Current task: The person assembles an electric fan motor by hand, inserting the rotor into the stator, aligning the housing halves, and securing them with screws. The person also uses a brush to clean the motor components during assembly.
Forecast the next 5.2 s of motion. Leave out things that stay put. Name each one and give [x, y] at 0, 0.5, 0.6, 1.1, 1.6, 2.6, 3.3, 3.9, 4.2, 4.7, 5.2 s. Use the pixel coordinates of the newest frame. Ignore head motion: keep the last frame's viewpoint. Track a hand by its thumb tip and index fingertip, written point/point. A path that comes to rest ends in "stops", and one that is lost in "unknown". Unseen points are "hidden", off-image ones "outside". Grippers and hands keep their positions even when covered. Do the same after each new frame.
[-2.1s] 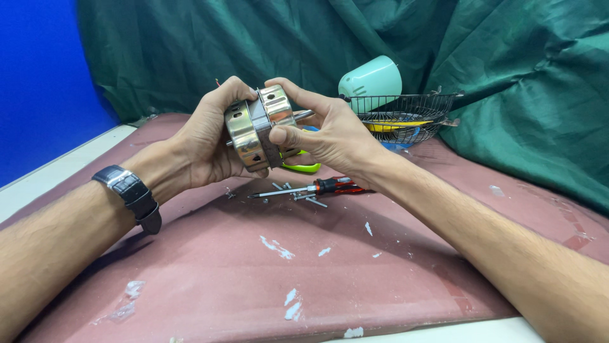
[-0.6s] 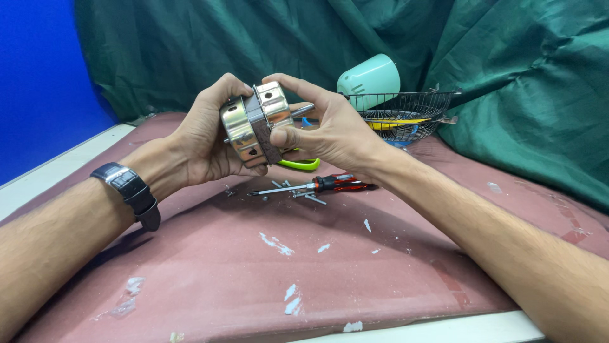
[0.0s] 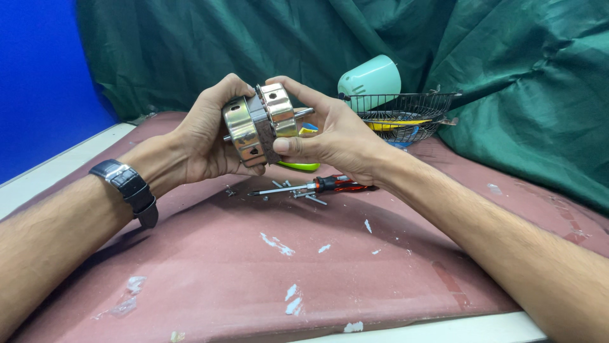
brass-colored fan motor: [260, 125] [260, 126] [260, 126] [258, 126] [260, 128] [260, 91] [257, 93] [242, 86] [257, 101] [266, 98] [279, 95]
left hand: [249, 88]/[269, 121] [252, 88]/[270, 120] [252, 88]/[269, 120] [250, 88]/[269, 121] [265, 88]/[281, 115] [287, 131]/[245, 33] [287, 122]/[256, 38] [229, 40]/[245, 54] [249, 56]/[265, 73] [249, 61]/[279, 89] [302, 123]/[246, 112]
right hand: [275, 151]/[267, 84] [275, 148]/[269, 85] [275, 148]/[268, 85] [271, 156]/[267, 83] [272, 169]/[264, 72] [301, 90]/[268, 96] [294, 85]/[258, 94] [291, 84]/[258, 129] [288, 84]/[244, 129] [300, 79]/[271, 130] [309, 91]/[271, 125]

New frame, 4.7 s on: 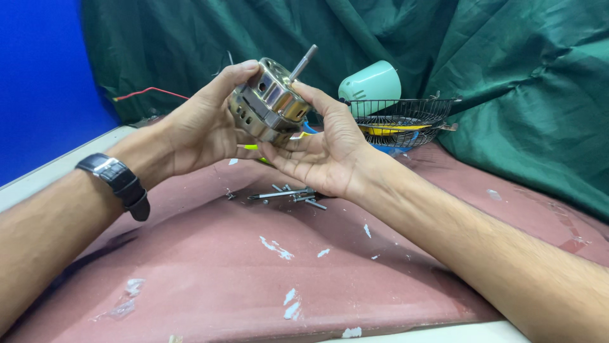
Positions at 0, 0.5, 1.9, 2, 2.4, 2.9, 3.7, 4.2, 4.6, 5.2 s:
brass-colored fan motor: [267, 102] [280, 99] [245, 149] stops
long silver bolt: [287, 189] [287, 189] [287, 189] [287, 189] [290, 183] [290, 156] [271, 141] [267, 137] [269, 137] [258, 139]
left hand: [251, 66]/[280, 94] [303, 127]/[247, 115] [272, 150]/[228, 150] [271, 150]/[227, 148] [271, 153]/[219, 129] [277, 160]/[242, 124] [270, 162]/[241, 132] [271, 161]/[242, 136] [269, 162]/[242, 134] [266, 159]/[242, 142]
right hand: [301, 85]/[272, 133] [309, 96]/[271, 129] [302, 127]/[307, 128] [296, 141]/[304, 146] [288, 184]/[279, 178] [302, 154]/[296, 151] [276, 143]/[278, 142] [277, 139]/[280, 136] [278, 138]/[278, 132] [264, 141]/[262, 133]

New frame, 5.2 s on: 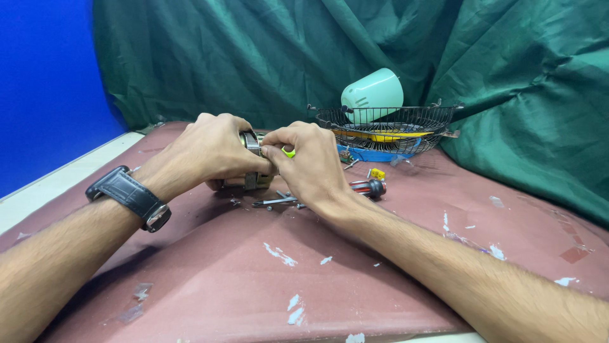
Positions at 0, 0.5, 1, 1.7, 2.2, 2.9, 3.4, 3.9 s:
small metal nut: hidden hidden hidden hidden [286, 193] [278, 150] [272, 133] [225, 147]
left hand: [269, 167]/[245, 150] [267, 168]/[246, 150] [270, 172]/[243, 135] [274, 173]/[243, 133] [275, 170]/[245, 136] [262, 172]/[212, 147] [270, 141]/[266, 123] [218, 149]/[209, 140]
right hand: [266, 149]/[265, 141] [268, 152]/[265, 141] [264, 150]/[263, 141] [307, 159]/[292, 167] [297, 189]/[289, 190] [280, 151]/[279, 150] [277, 131]/[273, 148] [275, 149]/[275, 141]

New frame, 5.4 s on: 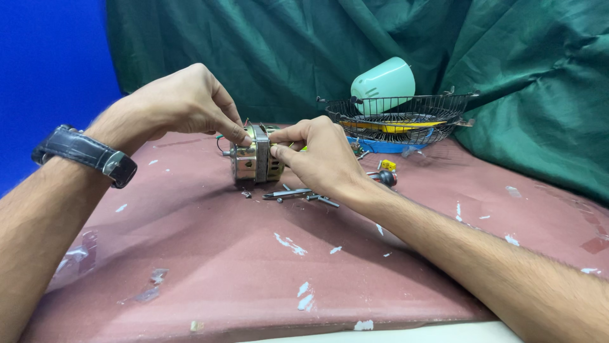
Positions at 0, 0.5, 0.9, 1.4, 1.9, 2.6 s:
red and black screwdriver: [328, 187] [328, 187] [331, 185] [341, 135] [337, 139] [334, 142]
right hand: [277, 151]/[274, 138] [313, 159]/[313, 158] [344, 192]/[334, 180] [352, 142]/[344, 128] [346, 144]/[334, 134] [345, 148]/[332, 135]

